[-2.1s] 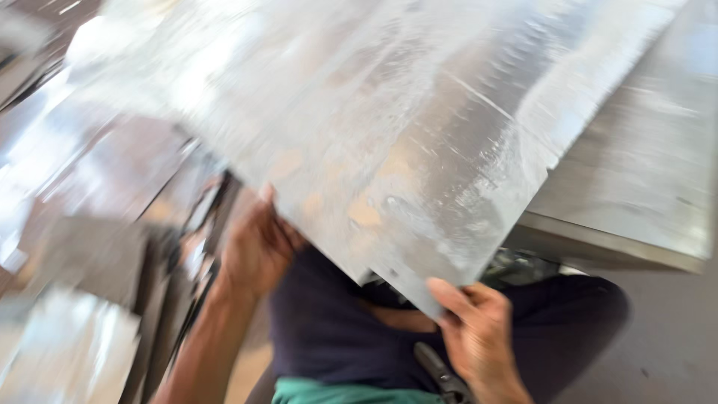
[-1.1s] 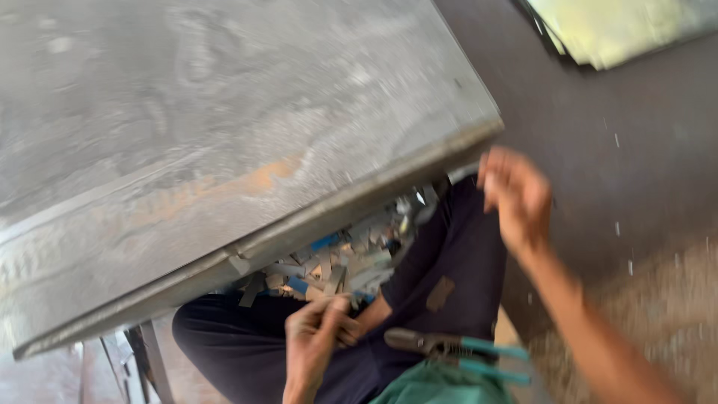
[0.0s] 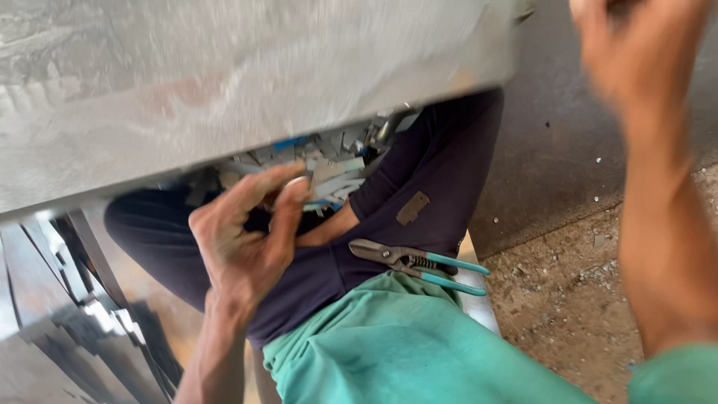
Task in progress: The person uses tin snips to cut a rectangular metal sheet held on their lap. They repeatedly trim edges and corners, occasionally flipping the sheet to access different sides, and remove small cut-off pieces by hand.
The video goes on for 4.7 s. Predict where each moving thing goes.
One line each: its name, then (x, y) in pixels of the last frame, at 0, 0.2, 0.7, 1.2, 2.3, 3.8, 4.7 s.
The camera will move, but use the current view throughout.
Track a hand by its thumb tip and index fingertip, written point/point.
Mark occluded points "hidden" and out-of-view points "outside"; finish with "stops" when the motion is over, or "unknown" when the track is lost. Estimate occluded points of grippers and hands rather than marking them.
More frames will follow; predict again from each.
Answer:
large galvanized metal sheet: (247, 79) (245, 106) (257, 130) (260, 141) (266, 159) (360, 133) (259, 192)
teal-handled tin snips: (413, 261) (413, 261) (413, 261) (413, 261) (413, 261) (415, 252) (326, 236)
small notched metal marking gauge: (413, 208) (413, 208) (459, 167) hidden (438, 172) (409, 188) (409, 188)
left hand: (300, 191)/(291, 171) (362, 186)/(358, 113) (346, 189)/(397, 130) (352, 189)/(404, 127) (365, 152)/(407, 117) (356, 170)/(363, 167) (234, 295)/(233, 279)
right hand: (540, 88)/(551, 73) (431, 228)/(421, 202) (454, 174)/(462, 163) (427, 146)/(431, 141) (436, 178)/(442, 172) (443, 272)/(440, 257) (348, 273)/(333, 266)

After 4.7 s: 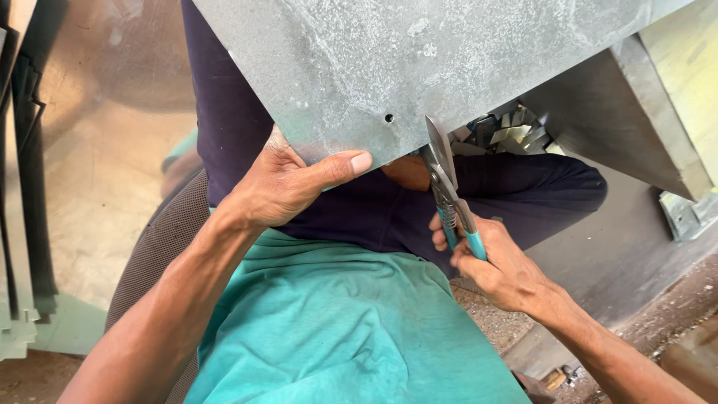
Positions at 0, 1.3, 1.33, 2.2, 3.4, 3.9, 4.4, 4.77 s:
large galvanized metal sheet: (404, 56) (556, 36) (548, 37) (542, 33) (665, 7) outside outside outside
teal-handled tin snips: (448, 191) (509, 185) (510, 185) (522, 186) (556, 165) (545, 181) (491, 168) (464, 132)
left hand: (358, 165)/(359, 138) (583, 115)/(567, 115) (576, 118)/(561, 118) (561, 140)/(549, 146) (669, 119)/(656, 113) (680, 94)/(650, 103) (433, 73)/(415, 8) (417, 76)/(406, 0)
right hand: (468, 263)/(442, 232) (489, 224)/(478, 195) (489, 220)/(478, 195) (497, 199)/(490, 194) (530, 195)/(530, 164) (510, 219)/(503, 203) (516, 225)/(486, 194) (496, 191)/(458, 146)

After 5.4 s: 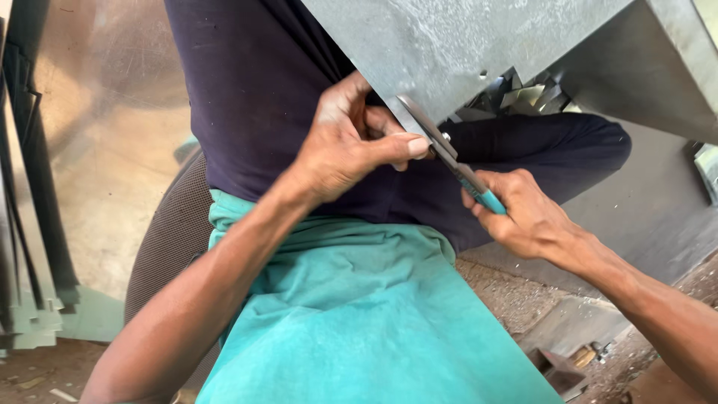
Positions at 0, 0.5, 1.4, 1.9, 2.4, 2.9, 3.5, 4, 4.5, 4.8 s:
large galvanized metal sheet: (460, 39) (478, 22) outside outside (559, 1) outside outside outside outside outside
teal-handled tin snips: (453, 164) (500, 207) (538, 172) (535, 210) (542, 157) (568, 157) (569, 177) (596, 206) (558, 238) (457, 177)
left hand: (425, 142)/(419, 85) (426, 132)/(439, 90) (570, 108)/(562, 95) outside (554, 58)/(542, 61) (585, 68)/(578, 53) (642, 62)/(609, 54) (620, 144)/(596, 103) outside outside
right hand: (484, 216)/(474, 210) (501, 254)/(488, 251) (505, 221)/(492, 212) (508, 258)/(495, 249) (545, 230)/(526, 207) (521, 224)/(506, 178) (556, 212)/(561, 212) (531, 245)/(523, 237) (503, 275)/(504, 264) (456, 240)/(440, 221)

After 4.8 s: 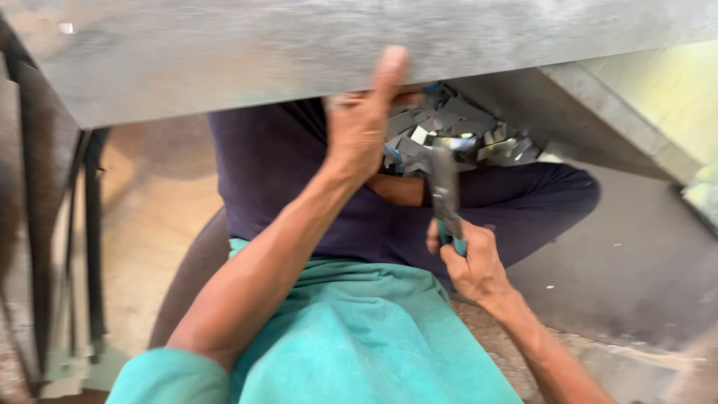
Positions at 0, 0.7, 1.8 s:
large galvanized metal sheet: (337, 45) (320, 34) (309, 41)
teal-handled tin snips: (445, 202) (451, 131) (467, 148)
left hand: (381, 66)/(387, 63) (362, 75)/(370, 78) (425, 85)/(424, 80)
right hand: (452, 252)/(437, 238) (475, 175)/(460, 160) (484, 192)/(478, 186)

